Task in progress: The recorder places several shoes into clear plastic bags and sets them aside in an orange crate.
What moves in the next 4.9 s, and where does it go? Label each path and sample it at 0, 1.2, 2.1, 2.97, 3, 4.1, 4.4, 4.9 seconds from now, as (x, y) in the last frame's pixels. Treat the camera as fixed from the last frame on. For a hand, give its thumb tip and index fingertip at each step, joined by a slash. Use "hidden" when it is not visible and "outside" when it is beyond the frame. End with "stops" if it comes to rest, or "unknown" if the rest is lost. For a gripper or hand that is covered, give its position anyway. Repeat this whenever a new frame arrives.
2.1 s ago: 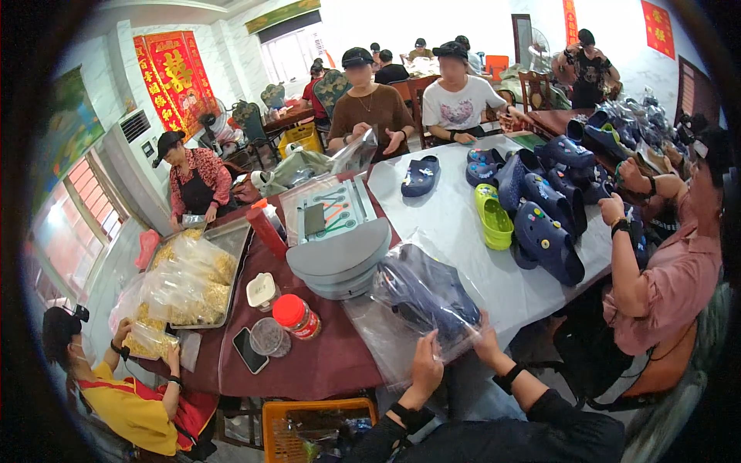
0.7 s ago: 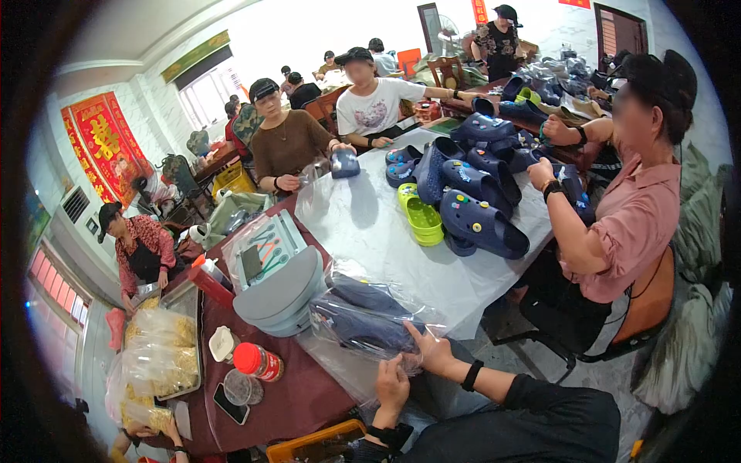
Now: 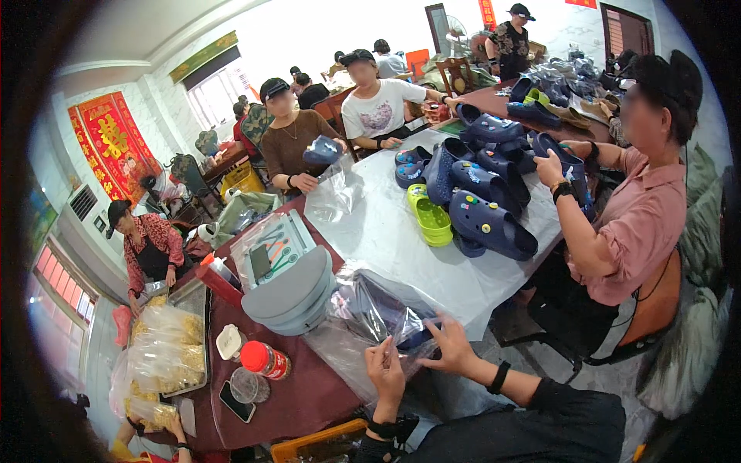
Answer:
bagged pair of navy clogs: (384, 310) (393, 311) (313, 349) outside outside outside hidden hidden
left hand: (395, 349)/(391, 338) (404, 369)/(395, 351) (340, 404)/(332, 383) outside outside (295, 432)/(281, 424) (369, 385)/(359, 371) (389, 392)/(385, 376)
right hand: (420, 359)/(431, 319) (440, 311)/(437, 305) (384, 367)/(384, 377) (417, 364)/(407, 363) (417, 362)/(407, 361) (407, 371)/(390, 353) (402, 390)/(384, 377) (434, 347)/(429, 335)

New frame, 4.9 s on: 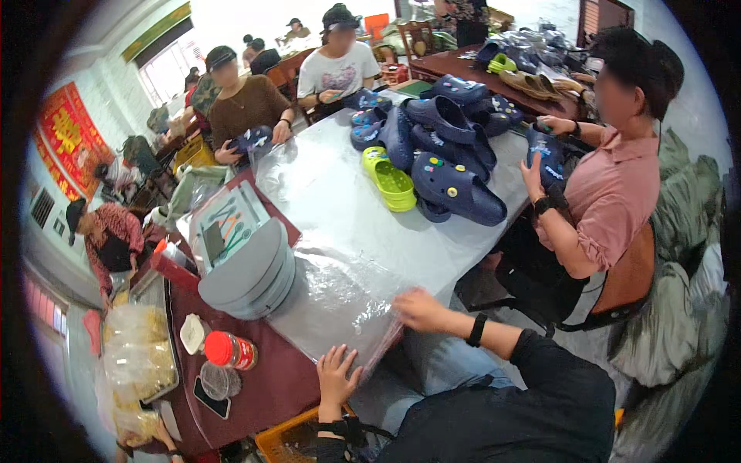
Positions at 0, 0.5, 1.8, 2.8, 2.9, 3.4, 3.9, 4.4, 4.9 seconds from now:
navy clog with round yellow charms: (457, 189) (456, 187) (434, 300) (404, 334) (398, 330) (407, 317) (400, 301) (377, 283) (342, 294)
single clear plastic bag: (342, 301) (342, 301) (331, 308) (326, 299) (322, 296) (347, 309) (349, 306) (347, 299) (346, 291)
left hand: (360, 370)/(354, 354) (360, 369)/(353, 352) (343, 363)/(338, 345) (354, 341)/(346, 322) (360, 340)/(355, 320) (381, 317)/(374, 296) (413, 326)/(414, 305) (385, 330)/(349, 317) (379, 340)/(346, 315)
right hand: (402, 319)/(395, 307) (489, 205)/(505, 198) (486, 299)/(472, 289) (452, 336)/(441, 320) (448, 335)/(441, 317) (466, 333)/(462, 312) (452, 329)/(454, 307) (426, 315)/(430, 297) (379, 332)/(380, 301)

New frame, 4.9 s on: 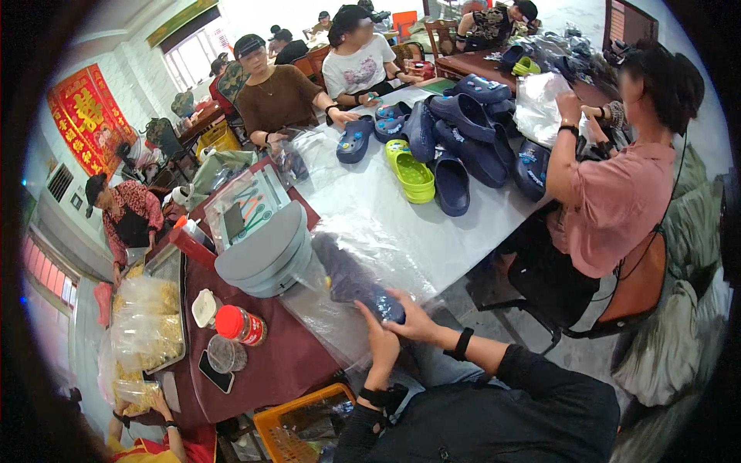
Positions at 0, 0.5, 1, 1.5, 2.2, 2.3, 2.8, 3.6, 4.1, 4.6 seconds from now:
navy clog with round yellow charms: (354, 279) (346, 280) (337, 264) (250, 243) (258, 241) stops
single clear plastic bag: (359, 275) (363, 277) (352, 270) (260, 240) stops
thick stack of clear plastic bags: (544, 110) (544, 110) (544, 110) (544, 110) (544, 110) (544, 110) (365, 239) (383, 262) (398, 264) (405, 296)
left hand: (387, 327)/(357, 300) (391, 327)/(356, 308) (348, 320)/(312, 301) (259, 293)/(235, 266) (268, 297)/(259, 263) (310, 294)/(290, 255) (342, 295)/(361, 279) (320, 309)/(334, 298) (347, 307)/(352, 307) (376, 347)/(380, 342)
right hand: (387, 320)/(391, 289) (389, 317)/(385, 301) (422, 331)/(411, 314) (433, 314)/(428, 298) (434, 318)/(433, 294) (433, 322)/(432, 296) (370, 276)/(372, 261) (385, 325)/(388, 312) (438, 266)/(473, 258) (446, 282)/(443, 279)

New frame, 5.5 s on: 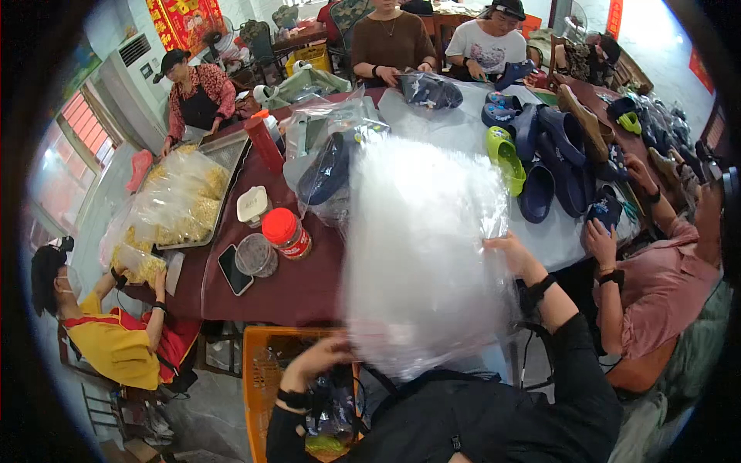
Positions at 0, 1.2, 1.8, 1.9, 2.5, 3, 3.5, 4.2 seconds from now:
navy clog with round yellow charms: (326, 169) (338, 171) (343, 167) (339, 167) (335, 143) (339, 165) (356, 159) (356, 152)
navy clog with blue lettered charms: (603, 211) (603, 211) (603, 211) (603, 211) (603, 211) (603, 211) (506, 199) (493, 213)
single clear plastic bag: (326, 156) (334, 163) (340, 160) (336, 162) (335, 145) (336, 160) (355, 156) (347, 151)
thick stack of clear plastic bags: (426, 255) (443, 261) (447, 262) (444, 261) (419, 251) (402, 250) (409, 257) (409, 257)
left hand: (352, 353)/(359, 342) (316, 239)/(315, 240) (320, 229)/(310, 230) (318, 230)/(309, 231) (309, 220)/(303, 220) (323, 228)/(317, 226) (363, 247)/(369, 237) (339, 190)/(304, 156)
right hand: (485, 244)/(483, 233) (484, 248)/(485, 238) (487, 249)/(488, 242) (485, 248)/(485, 243) (451, 236)/(451, 235) (440, 231)/(437, 226) (484, 205)/(494, 192) (518, 218)/(518, 205)

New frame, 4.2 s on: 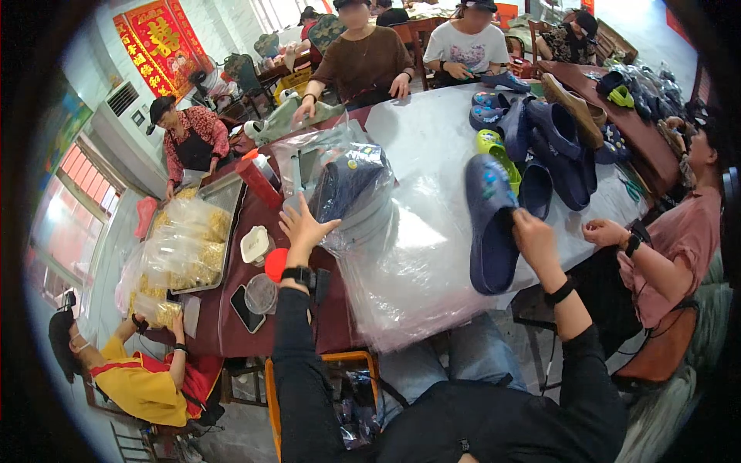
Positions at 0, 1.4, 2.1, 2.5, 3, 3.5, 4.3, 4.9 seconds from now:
navy clog with round yellow charms: (346, 182) (410, 262) (429, 254) (448, 273) (437, 277) (417, 275) (403, 265) (396, 269)
single clear plastic bag: (338, 182) (421, 269) (425, 269) (443, 270) (441, 273) (425, 276) (424, 269) (414, 269)
left hand: (336, 221)/(296, 192) (444, 302)/(428, 292) (379, 273)/(378, 276) (411, 257)/(393, 248) (417, 260)/(404, 256) (410, 268)/(381, 258) (431, 323)/(400, 294) (411, 319)/(392, 297)
right hand: (518, 224)/(516, 212) (445, 316)/(444, 292) (469, 294)/(475, 273) (496, 311)/(503, 298) (463, 325)/(480, 312) (450, 336)/(460, 300) (433, 316)/(422, 297) (436, 245)/(441, 229)

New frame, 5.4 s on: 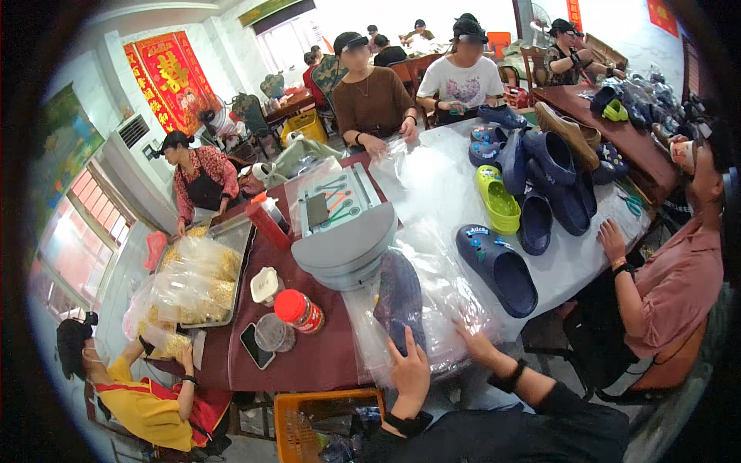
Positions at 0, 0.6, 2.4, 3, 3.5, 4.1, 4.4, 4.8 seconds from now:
navy clog with round yellow charms: (399, 301) (401, 306) (405, 300) (404, 293) (404, 287) (388, 354) (331, 452) outside
navy clog with blue lettered charms: (496, 269) (493, 268) (502, 367) (484, 351) (439, 293) (426, 352) (366, 439) (305, 453)
single clear plastic bag: (421, 303) (425, 302) (431, 304) (433, 303) (431, 293) (415, 355) (359, 443) (298, 462)
left hand: (419, 349)/(407, 328) (421, 350)/(407, 330) (436, 349)/(407, 328) (442, 350)/(436, 326) (455, 351)/(462, 328) (397, 335)/(394, 320) (289, 433)/(298, 426) (259, 444)/(249, 441)
right hand: (460, 323)/(464, 304) (499, 314)/(511, 288) (549, 387)/(537, 393) (522, 387)/(510, 385) (455, 318)/(455, 308) (535, 325)/(540, 295) (521, 331)/(517, 288) (479, 336)/(476, 313)

